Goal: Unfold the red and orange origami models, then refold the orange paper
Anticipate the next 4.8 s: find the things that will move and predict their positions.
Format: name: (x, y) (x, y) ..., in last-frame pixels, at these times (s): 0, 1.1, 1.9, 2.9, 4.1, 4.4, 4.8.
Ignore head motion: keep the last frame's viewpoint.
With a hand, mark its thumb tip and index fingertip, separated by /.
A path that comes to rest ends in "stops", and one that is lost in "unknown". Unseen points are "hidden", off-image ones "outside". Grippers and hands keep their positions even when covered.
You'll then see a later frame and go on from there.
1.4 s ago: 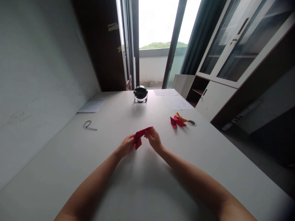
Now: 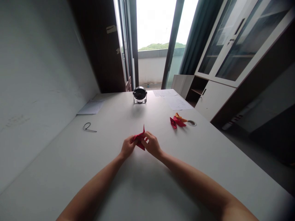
red origami paper: (140, 140) (139, 133) (136, 130) (138, 133) (139, 133) (139, 132) (132, 131)
left hand: (139, 139)/(140, 140) (134, 134)/(137, 134) (127, 132)/(131, 133) (130, 134)/(134, 133) (133, 135)/(133, 133) stops
right hand: (143, 139)/(140, 138) (147, 132)/(149, 135) (150, 130)/(149, 133) (138, 143)/(139, 141) (139, 142)/(138, 142) (141, 138)/(139, 138) (140, 142)/(137, 143)

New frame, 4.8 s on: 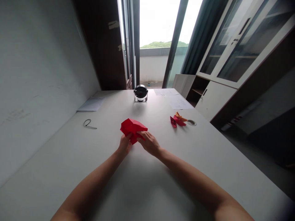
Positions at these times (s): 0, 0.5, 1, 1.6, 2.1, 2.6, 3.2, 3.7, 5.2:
red origami paper: (133, 129) (132, 130) (138, 130) (137, 131) (138, 131) (142, 136) (141, 141) (125, 128) (109, 130)
red origami paper: (173, 122) (173, 122) (173, 122) (173, 122) (173, 122) (173, 122) (173, 122) (173, 122) (140, 136)
left hand: (133, 132)/(133, 130) (129, 130)/(131, 131) (136, 134)/(136, 134) (129, 129)/(130, 129) (133, 134)/(132, 131) (130, 130)/(130, 132) (129, 129)/(130, 130) (110, 124)/(113, 125) (135, 136)/(136, 137)
right hand: (140, 140)/(137, 141) (135, 148)/(133, 141) (145, 131)/(144, 131) (149, 130)/(148, 131) (151, 129)/(149, 130) (151, 127)/(150, 128) (150, 127)/(148, 129) (162, 121)/(160, 125) (144, 135)/(142, 137)

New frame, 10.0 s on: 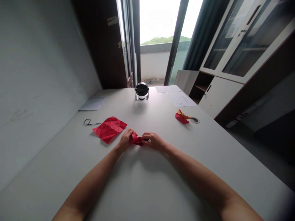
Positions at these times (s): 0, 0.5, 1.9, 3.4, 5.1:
red origami paper: (136, 139) (136, 140) (134, 137) (135, 131) (133, 136)
left hand: (134, 130)/(133, 133) (134, 130)/(133, 133) (130, 131)/(130, 134) (132, 131)/(132, 127) (128, 127)/(129, 131)
right hand: (144, 142)/(141, 142) (143, 143)/(140, 143) (141, 138)/(139, 136) (143, 125)/(144, 127) (142, 128)/(140, 128)

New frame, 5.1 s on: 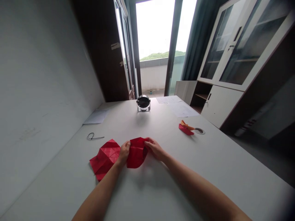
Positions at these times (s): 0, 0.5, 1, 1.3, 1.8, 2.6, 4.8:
red origami paper: (137, 152) (136, 156) (140, 159) (140, 161) (138, 152) (135, 151) (110, 155)
left hand: (131, 142)/(132, 146) (136, 145)/(138, 146) (137, 151)/(141, 146) (139, 151)/(141, 147) (134, 144)/(135, 142) (130, 141)/(131, 140) (94, 145)/(94, 146)
right hand: (145, 142)/(144, 143) (144, 146)/(143, 148) (146, 144)/(146, 146) (147, 147)/(147, 146) (148, 140)/(148, 139) (147, 142)/(146, 143) (141, 151)/(142, 155)

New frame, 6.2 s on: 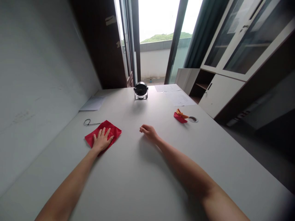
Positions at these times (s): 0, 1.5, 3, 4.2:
red origami paper: (105, 134) (108, 124) stops
red origami paper: (180, 118) (138, 128) (138, 131) (140, 130)
left hand: (113, 136)/(110, 129) (136, 129)/(135, 130) (136, 127)/(136, 128) (137, 129)/(137, 128)
right hand: (142, 127)/(141, 130) (144, 130)/(142, 131) (145, 125)/(146, 126) (146, 124)/(147, 123)

